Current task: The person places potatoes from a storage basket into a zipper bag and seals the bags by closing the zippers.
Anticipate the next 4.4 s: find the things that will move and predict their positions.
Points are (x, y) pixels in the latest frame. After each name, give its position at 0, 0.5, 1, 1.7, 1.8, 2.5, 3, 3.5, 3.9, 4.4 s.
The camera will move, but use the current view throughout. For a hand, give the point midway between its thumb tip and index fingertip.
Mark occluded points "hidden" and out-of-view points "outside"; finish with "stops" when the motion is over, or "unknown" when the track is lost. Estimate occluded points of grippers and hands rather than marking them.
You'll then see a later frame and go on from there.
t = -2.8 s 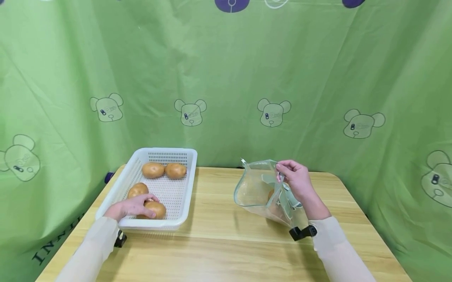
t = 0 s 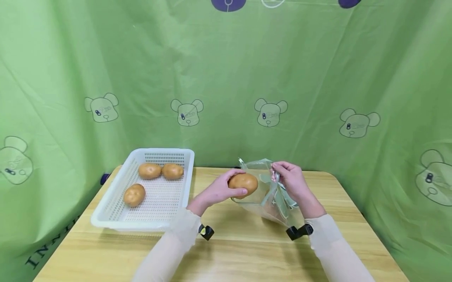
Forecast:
brown potato: (243, 185) (250, 188) (253, 190) (266, 204) stops
left hand: (257, 180) (264, 183) (263, 186) (261, 186) (256, 184) (203, 173) (171, 185) (161, 190) (155, 189) (156, 192)

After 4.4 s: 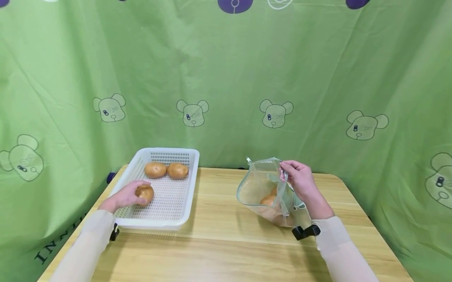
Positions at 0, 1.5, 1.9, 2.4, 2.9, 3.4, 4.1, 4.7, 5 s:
brown potato: (144, 194) (146, 201) (149, 197) (159, 188) (181, 181) (212, 183) (241, 192) (252, 190) (250, 184)
left hand: (161, 191) (165, 198) (166, 193) (175, 183) (197, 176) (226, 178) (254, 185) (264, 183) (264, 179)

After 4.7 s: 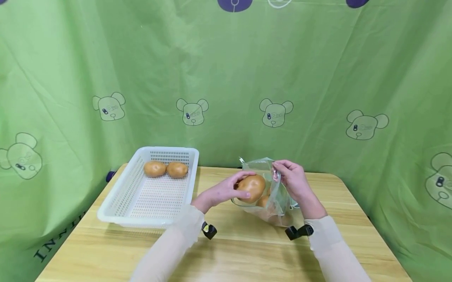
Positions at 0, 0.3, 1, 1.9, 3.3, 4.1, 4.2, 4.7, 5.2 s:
brown potato: (251, 189) (249, 183) (251, 182) (255, 204) stops
left hand: (264, 183) (264, 178) (265, 176) (267, 176) (201, 161) (192, 164) (192, 165) (193, 168) (193, 171)

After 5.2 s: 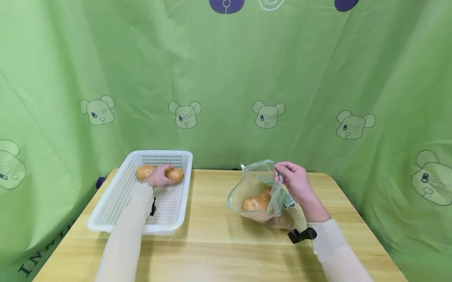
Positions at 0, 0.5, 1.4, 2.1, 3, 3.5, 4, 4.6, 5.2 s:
brown potato: (174, 175) (176, 177) (166, 176) (183, 166) (244, 191) (247, 186) (253, 183) (269, 189) (269, 189)
left hand: (187, 175) (189, 173) (180, 174) (196, 162) (256, 185) (259, 179) (263, 176) (265, 177) (248, 181)
right hand: (285, 166) (285, 166) (282, 166) (279, 164) (278, 164) (277, 163) (276, 162) (279, 162) (281, 162)

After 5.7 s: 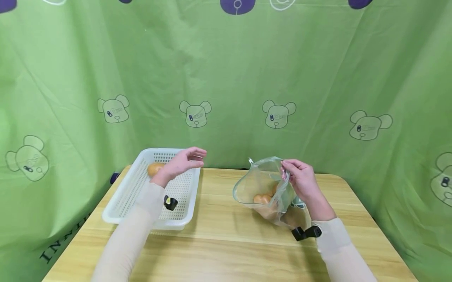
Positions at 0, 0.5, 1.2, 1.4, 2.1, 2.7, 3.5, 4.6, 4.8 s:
brown potato: (157, 170) (159, 170) (161, 169) (162, 169) (164, 171) (165, 172) (167, 179) (180, 176) (187, 174)
left hand: (217, 158) (192, 158) (180, 166) (178, 167) (176, 171) (179, 169) (182, 179) (194, 174) (201, 171)

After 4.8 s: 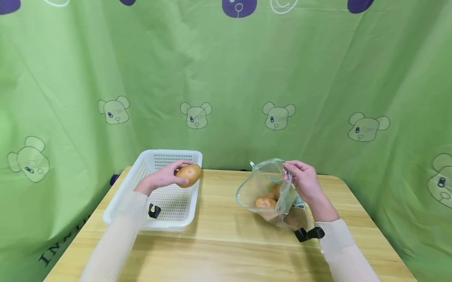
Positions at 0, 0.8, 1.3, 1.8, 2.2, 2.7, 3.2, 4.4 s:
brown potato: (189, 175) (242, 184) (257, 185) (263, 188) (264, 185) (261, 193) (261, 193) hidden
clear zipper bag with green print: (274, 195) (274, 195) (273, 196) (274, 195) (273, 194) (273, 194) (271, 193) (256, 196)
left hand: (202, 172) (254, 179) (269, 181) (275, 183) (275, 180) (271, 179) (265, 194) (233, 175)
right hand: (293, 164) (292, 164) (290, 165) (290, 163) (291, 162) (290, 161) (288, 162) (281, 155)

